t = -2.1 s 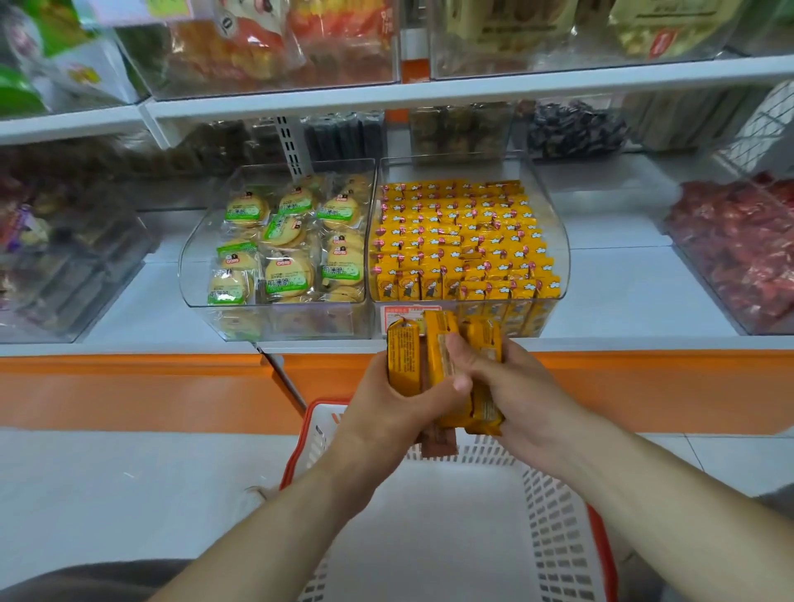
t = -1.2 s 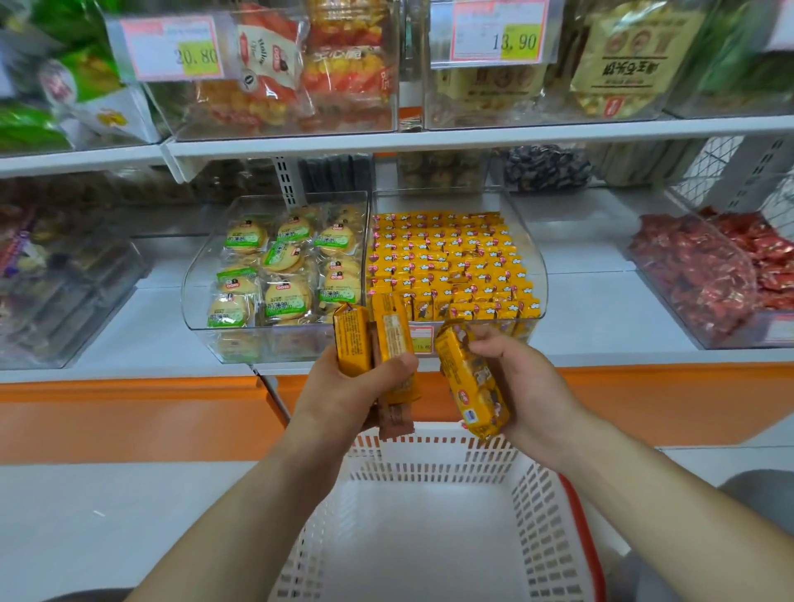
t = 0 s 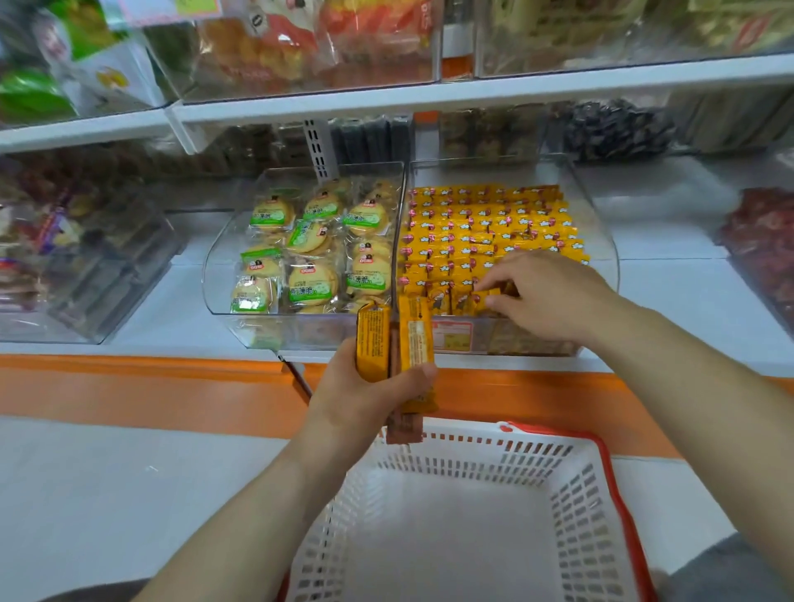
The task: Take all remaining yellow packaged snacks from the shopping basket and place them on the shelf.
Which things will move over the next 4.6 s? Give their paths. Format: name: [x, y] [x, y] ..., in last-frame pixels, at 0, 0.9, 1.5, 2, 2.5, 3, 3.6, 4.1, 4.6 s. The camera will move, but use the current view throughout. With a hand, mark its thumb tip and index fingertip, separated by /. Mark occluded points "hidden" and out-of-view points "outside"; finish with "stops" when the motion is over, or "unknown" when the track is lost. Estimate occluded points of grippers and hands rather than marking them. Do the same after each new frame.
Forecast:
yellow snack pack: [417, 349] [441, 349] [470, 346] [484, 295] [470, 268] [465, 296] [467, 296] [465, 298] [464, 290]
pinkish-brown snack pack: [399, 387] [414, 385] [408, 378] [401, 373] [402, 378] [393, 374] [387, 363] [358, 303] [411, 294]
yellow snack pack: [372, 345] [379, 350] [367, 340] [362, 338] [364, 342] [354, 339] [349, 329] [330, 266] [390, 261]
left hand: [435, 370]/[409, 344] [443, 366]/[429, 349] [420, 358]/[413, 347] [415, 356]/[403, 338] [415, 360]/[402, 345] [405, 353]/[396, 339] [398, 344]/[387, 329] [374, 285]/[361, 273] [425, 284]/[410, 265]
right hand: [479, 293]/[469, 284] [440, 330]/[429, 314] [443, 297]/[431, 307] [481, 313]/[465, 265] [452, 267]/[454, 231] [459, 300]/[448, 272] [458, 304]/[448, 280] [459, 297]/[448, 273] [468, 261]/[455, 257]

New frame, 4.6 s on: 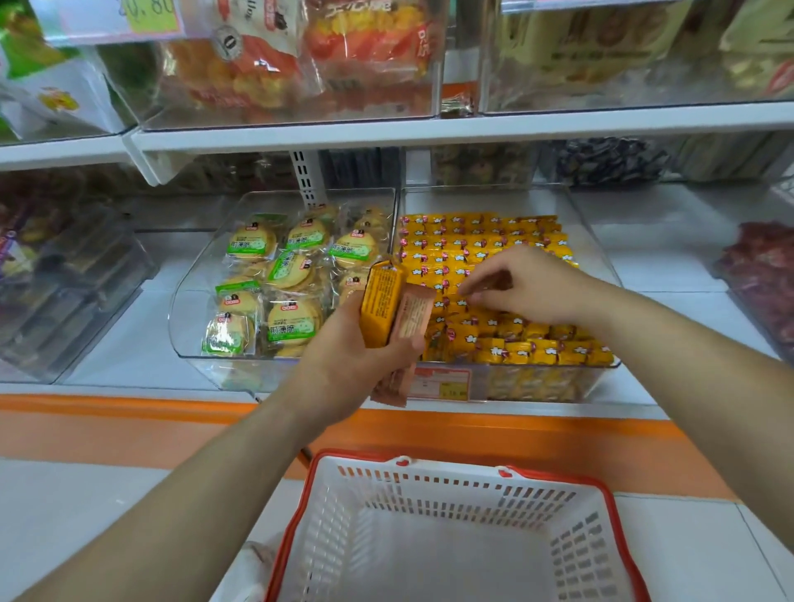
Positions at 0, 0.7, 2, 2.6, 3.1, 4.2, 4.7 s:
pinkish-brown snack pack: [404, 343] hidden [427, 377] [465, 334] [454, 350] [407, 348] [407, 348]
yellow snack pack: [381, 305] [466, 369] [388, 335] [387, 329] [367, 325] [360, 317] [425, 342]
left hand: [420, 332]/[403, 309] [454, 394]/[465, 335] [436, 366]/[445, 359] [431, 354]/[429, 341] [407, 352]/[404, 330] [369, 336]/[360, 313] [431, 359]/[414, 334]
right hand: [466, 301]/[452, 297] [460, 313]/[464, 313] [437, 344]/[432, 323] [494, 308]/[487, 300] [475, 351]/[469, 333] [424, 323]/[419, 288] [446, 330]/[434, 299]

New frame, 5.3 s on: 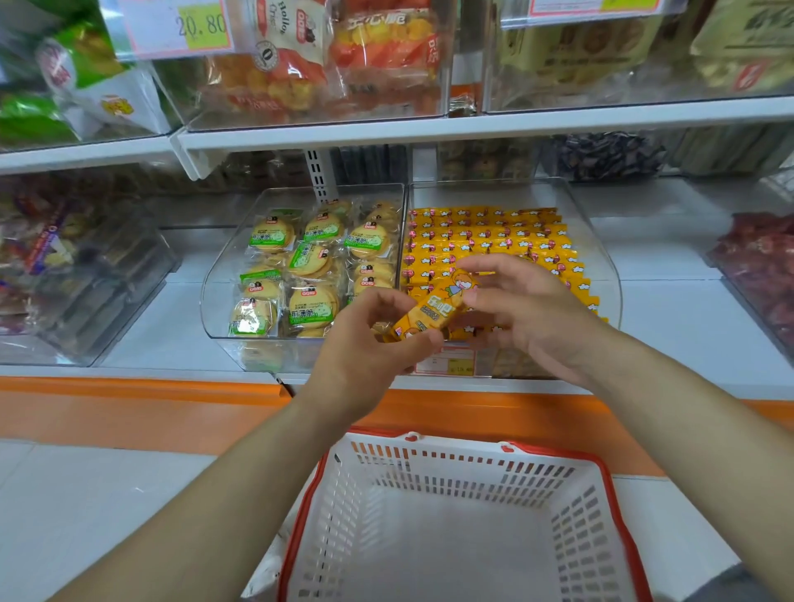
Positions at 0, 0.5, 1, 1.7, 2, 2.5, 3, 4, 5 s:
yellow snack pack: [431, 309] [452, 288] [443, 315] hidden hidden hidden hidden hidden hidden
left hand: [438, 334]/[415, 315] [407, 334]/[409, 303] [411, 337]/[412, 304] [435, 363]/[444, 311] [431, 347]/[444, 313] [428, 354]/[436, 323] [445, 337]/[442, 308] [443, 335]/[440, 337] [411, 332]/[409, 312]
right hand: [457, 297]/[453, 266] [460, 283]/[465, 253] [440, 310]/[429, 285] [470, 296]/[451, 285] [436, 303]/[434, 302] [433, 301]/[435, 306] [438, 288]/[441, 292] [446, 282]/[435, 283] [433, 324]/[413, 300]

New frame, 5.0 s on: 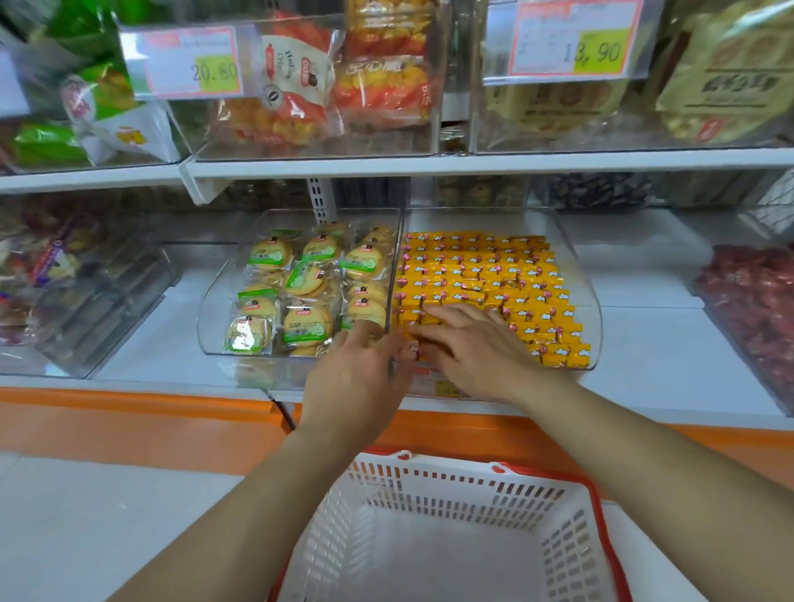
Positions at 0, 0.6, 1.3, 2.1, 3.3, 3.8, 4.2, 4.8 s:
left hand: [404, 353]/[403, 333] [478, 313]/[466, 279] [477, 298]/[475, 267] [475, 254]/[466, 226] [476, 288]/[472, 262] [460, 407]/[458, 349] [474, 394]/[470, 344] [486, 361]/[479, 337]
right hand: [427, 345]/[408, 321] [487, 312]/[492, 277] [491, 291]/[494, 262] [490, 254]/[495, 230] [492, 292]/[500, 265] [512, 402]/[505, 347] [504, 405]/[499, 345] [507, 363]/[508, 341]

